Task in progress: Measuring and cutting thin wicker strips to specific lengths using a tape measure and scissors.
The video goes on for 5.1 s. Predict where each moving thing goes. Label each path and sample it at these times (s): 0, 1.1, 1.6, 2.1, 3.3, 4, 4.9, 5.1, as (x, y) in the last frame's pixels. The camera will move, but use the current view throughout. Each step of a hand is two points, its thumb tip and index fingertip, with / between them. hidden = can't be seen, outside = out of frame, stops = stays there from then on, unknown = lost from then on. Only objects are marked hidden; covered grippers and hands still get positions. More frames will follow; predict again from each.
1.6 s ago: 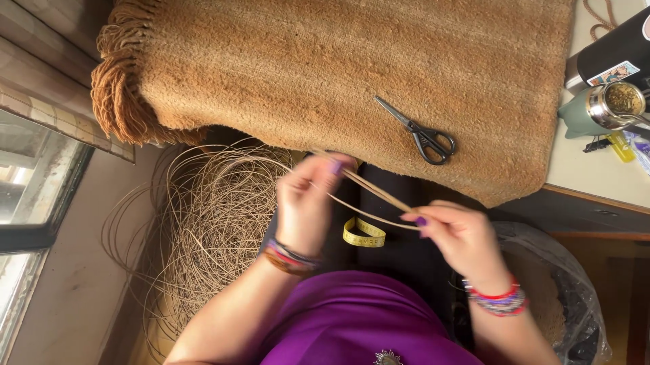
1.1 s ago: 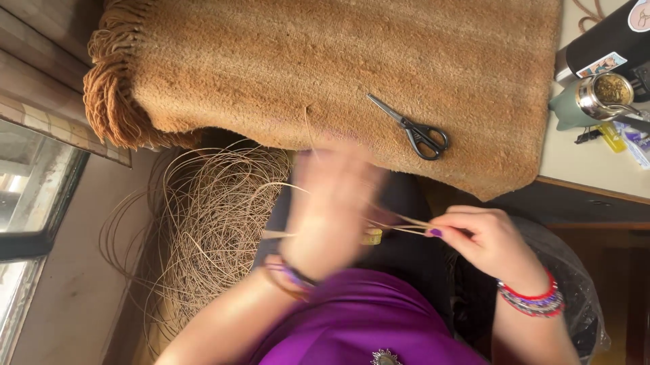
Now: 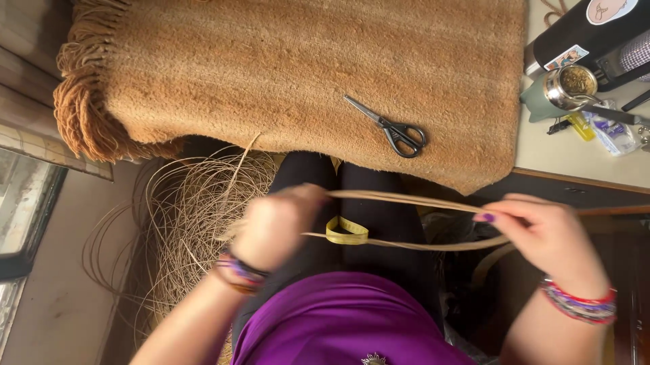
bunch of thin wicker strips: (398, 198) (404, 224) (400, 227) (392, 199) (369, 204) (371, 211) (340, 193) (329, 189)
left hand: (308, 205)/(317, 201) (389, 232)/(383, 233) (404, 257)/(401, 191) (340, 225)/(335, 180) (295, 198)/(296, 194) (304, 212)/(304, 216) (340, 197)/(342, 206) (331, 189)/(334, 206)
right hand: (490, 216)/(477, 217) (424, 224)/(418, 226) (418, 232)/(415, 230) (465, 214)/(454, 217) (448, 220)/(441, 225) (432, 219)/(428, 225) (407, 149)/(408, 119) (407, 158)/(411, 135)

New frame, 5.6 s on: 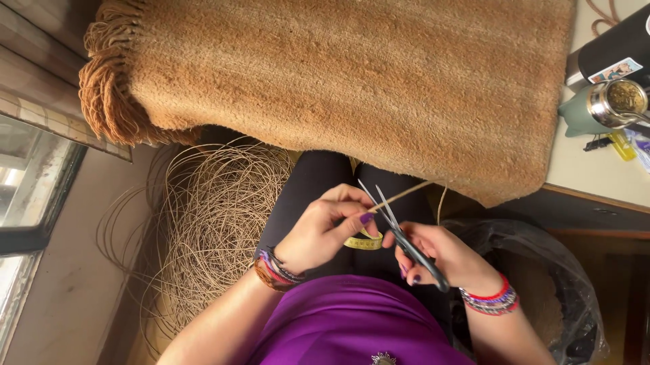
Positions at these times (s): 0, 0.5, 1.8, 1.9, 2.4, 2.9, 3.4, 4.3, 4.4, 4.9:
black-handled scissors: (402, 238) (394, 241) (433, 134) stops
bunch of thin wicker strips: (369, 212) (375, 225) (376, 187) (378, 188) (362, 183) (408, 228) (406, 206) (414, 236) (419, 240) (408, 215)
left hand: (368, 218)/(373, 233) (378, 230)/(384, 251) (375, 177)/(394, 176) (378, 178)/(395, 181) (304, 127)/(320, 140) (406, 223)/(412, 180) (319, 193)/(322, 184) (400, 255)/(402, 199) (433, 249)/(413, 233) (334, 214)/(343, 189)
right hand: (398, 285)/(389, 253) (379, 274)/(383, 258) (374, 204)/(362, 215) (376, 203)/(366, 217) (400, 212)/(395, 230) (424, 233)/(419, 236) (495, 232)/(503, 249) (448, 245)/(450, 248) (428, 238)/(441, 247) (490, 240)/(484, 241)

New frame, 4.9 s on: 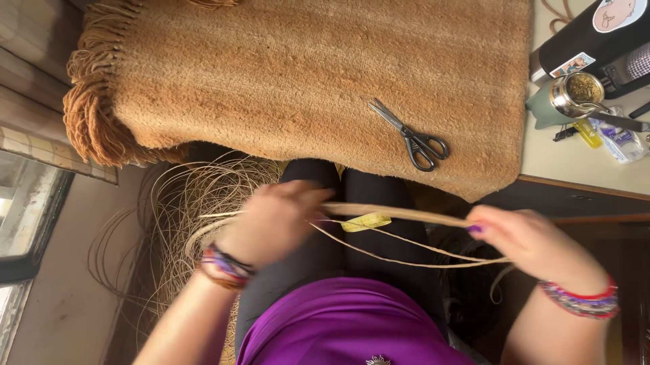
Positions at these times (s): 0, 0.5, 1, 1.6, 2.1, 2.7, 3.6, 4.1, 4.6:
bunch of thin wicker strips: (394, 213) (406, 206) (405, 217) (408, 230) (384, 230) (377, 206) (392, 230) (367, 219) (372, 205)
left hand: (322, 217)/(330, 193) (316, 210)/(316, 207) (350, 223)/(365, 216) (394, 237)/(392, 232) (390, 246)/(399, 200) (288, 198)/(300, 184) (396, 240)/(388, 226) (301, 219)/(306, 211) (366, 214)/(369, 212)
right hand: (474, 232)/(469, 233) (504, 222)/(505, 235) (454, 227)/(455, 235) (430, 235)/(434, 240) (398, 230)/(406, 233) (468, 222)/(457, 212) (394, 229)/(392, 235) (429, 229)/(433, 235) (425, 160)/(421, 140)

